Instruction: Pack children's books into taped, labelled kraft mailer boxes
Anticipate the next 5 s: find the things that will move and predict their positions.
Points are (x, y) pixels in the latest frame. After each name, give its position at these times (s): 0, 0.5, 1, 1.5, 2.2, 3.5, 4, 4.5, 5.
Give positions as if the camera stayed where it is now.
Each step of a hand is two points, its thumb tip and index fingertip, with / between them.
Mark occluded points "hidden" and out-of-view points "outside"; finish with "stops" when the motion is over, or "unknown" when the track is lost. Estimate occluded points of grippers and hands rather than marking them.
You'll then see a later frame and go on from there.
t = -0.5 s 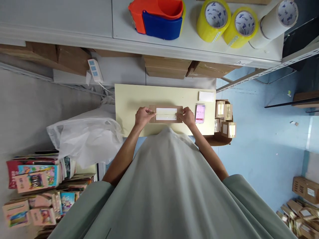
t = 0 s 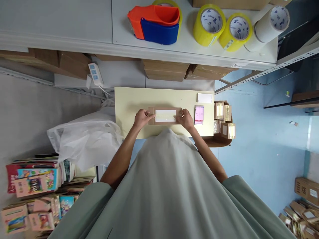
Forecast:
orange and blue tape dispenser: (156, 23) (156, 23) (156, 23) (157, 23) (150, 105) (149, 122) (143, 121) (142, 121) (143, 124)
left hand: (155, 115)/(149, 115) (152, 114)/(149, 115) (146, 84)/(146, 82) (111, 72)/(112, 62) (92, 114)/(97, 104) (137, 115)/(138, 114) (148, 115)/(148, 113) (149, 119)/(149, 115) (151, 120)/(151, 114)
right hand: (175, 116)/(180, 114) (179, 114)/(181, 114) (168, 78)/(172, 70) (155, 39)/(165, 19) (146, 119)/(156, 109) (145, 124)/(160, 126) (138, 121)/(153, 123) (137, 122)/(152, 124) (138, 125)/(154, 124)

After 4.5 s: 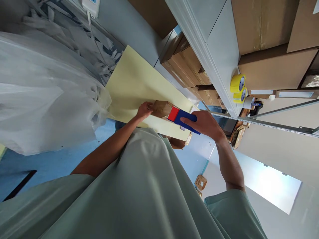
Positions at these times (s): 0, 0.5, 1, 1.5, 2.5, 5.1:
left hand: (155, 109)/(154, 106) (162, 114)/(163, 108) (163, 116)/(169, 109) (163, 115)/(165, 110) (163, 114)/(161, 109) (151, 113)/(150, 110)
right hand: (180, 118)/(191, 125) (179, 121)/(189, 126) (176, 122)/(187, 127) (184, 122)/(194, 127) (184, 121)/(184, 120) unknown

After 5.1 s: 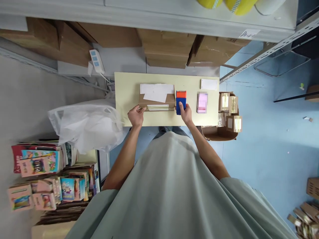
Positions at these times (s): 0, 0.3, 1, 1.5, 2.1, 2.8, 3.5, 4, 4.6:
small kraft mailer box: (157, 98) (156, 101) (156, 102) (156, 102) (155, 102) (157, 101) (160, 102) (159, 98) (161, 102)
orange and blue tape dispenser: hidden (181, 115) (183, 117) (182, 119) (181, 112) (180, 112) (189, 98) (182, 98) (173, 115)
left hand: (145, 108)/(144, 106) (141, 113)/(141, 111) (172, 100)/(169, 92) (174, 101)/(170, 95) (173, 101)/(171, 91) (173, 102)/(173, 95) (173, 103)/(172, 102) (166, 90)/(161, 84) (174, 102)/(174, 98)

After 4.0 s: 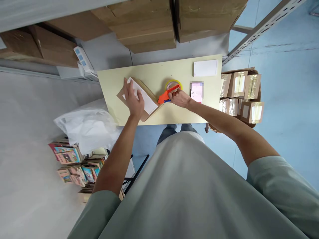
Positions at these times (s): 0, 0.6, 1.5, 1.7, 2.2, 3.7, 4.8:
small kraft mailer box: (138, 99) (142, 104) (141, 103) (141, 103) (138, 100) (136, 100) (124, 99)
orange and blue tape dispenser: (170, 92) (162, 114) (177, 92) (176, 91) (167, 105) (172, 89) (158, 93)
left hand: (142, 89)/(138, 80) (156, 102)/(158, 95) (157, 104)/(161, 97) (153, 98)/(152, 90) (155, 94)/(156, 89) (159, 104)/(161, 99) (151, 108)/(153, 102)
right hand: (171, 98)/(169, 92) (164, 119)/(161, 117) (178, 97)/(177, 93) (176, 98)/(176, 92) (171, 109)/(167, 106) (169, 96)/(171, 94) (146, 95)/(155, 96)

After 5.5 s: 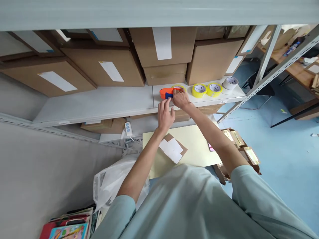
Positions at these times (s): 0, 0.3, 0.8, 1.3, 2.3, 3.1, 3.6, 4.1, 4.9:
small kraft mailer box: (172, 149) (172, 149) (174, 148) (181, 142) (179, 148) (180, 150) (181, 149) (182, 148) (185, 144)
left hand: (171, 108)/(171, 98) (170, 126)/(171, 119) (171, 134)/(166, 135) (169, 138)/(168, 139) (193, 146)/(192, 148) (191, 149)/(192, 151) (172, 151)/(171, 153) (172, 146)/(172, 153) (189, 144)/(183, 132)
right hand: (170, 97)/(174, 92) (174, 101)/(178, 95) (192, 149)/(188, 152) (199, 141)/(195, 141) (195, 141)/(193, 146) (192, 145)/(192, 146) (194, 145)/(193, 152) (193, 144)/(193, 151) (212, 135)/(210, 133)

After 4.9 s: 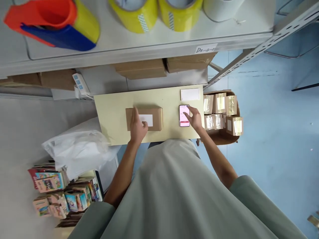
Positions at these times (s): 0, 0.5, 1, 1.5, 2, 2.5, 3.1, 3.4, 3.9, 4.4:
white label sheet: (190, 94) (189, 94) (189, 94) (189, 93) (177, 93) (174, 95) (173, 95) (169, 95) (171, 117) (180, 127)
left hand: (145, 123)/(137, 106) (180, 103)/(181, 97) (181, 103)/(182, 96) (184, 97)/(182, 92) (173, 89)/(171, 92) (167, 88)/(166, 93) (165, 90)/(165, 93) (164, 91)/(163, 95) (159, 113)/(158, 119) (167, 136)/(166, 141)
right hand: (183, 112)/(184, 106) (197, 95)/(197, 95) unknown

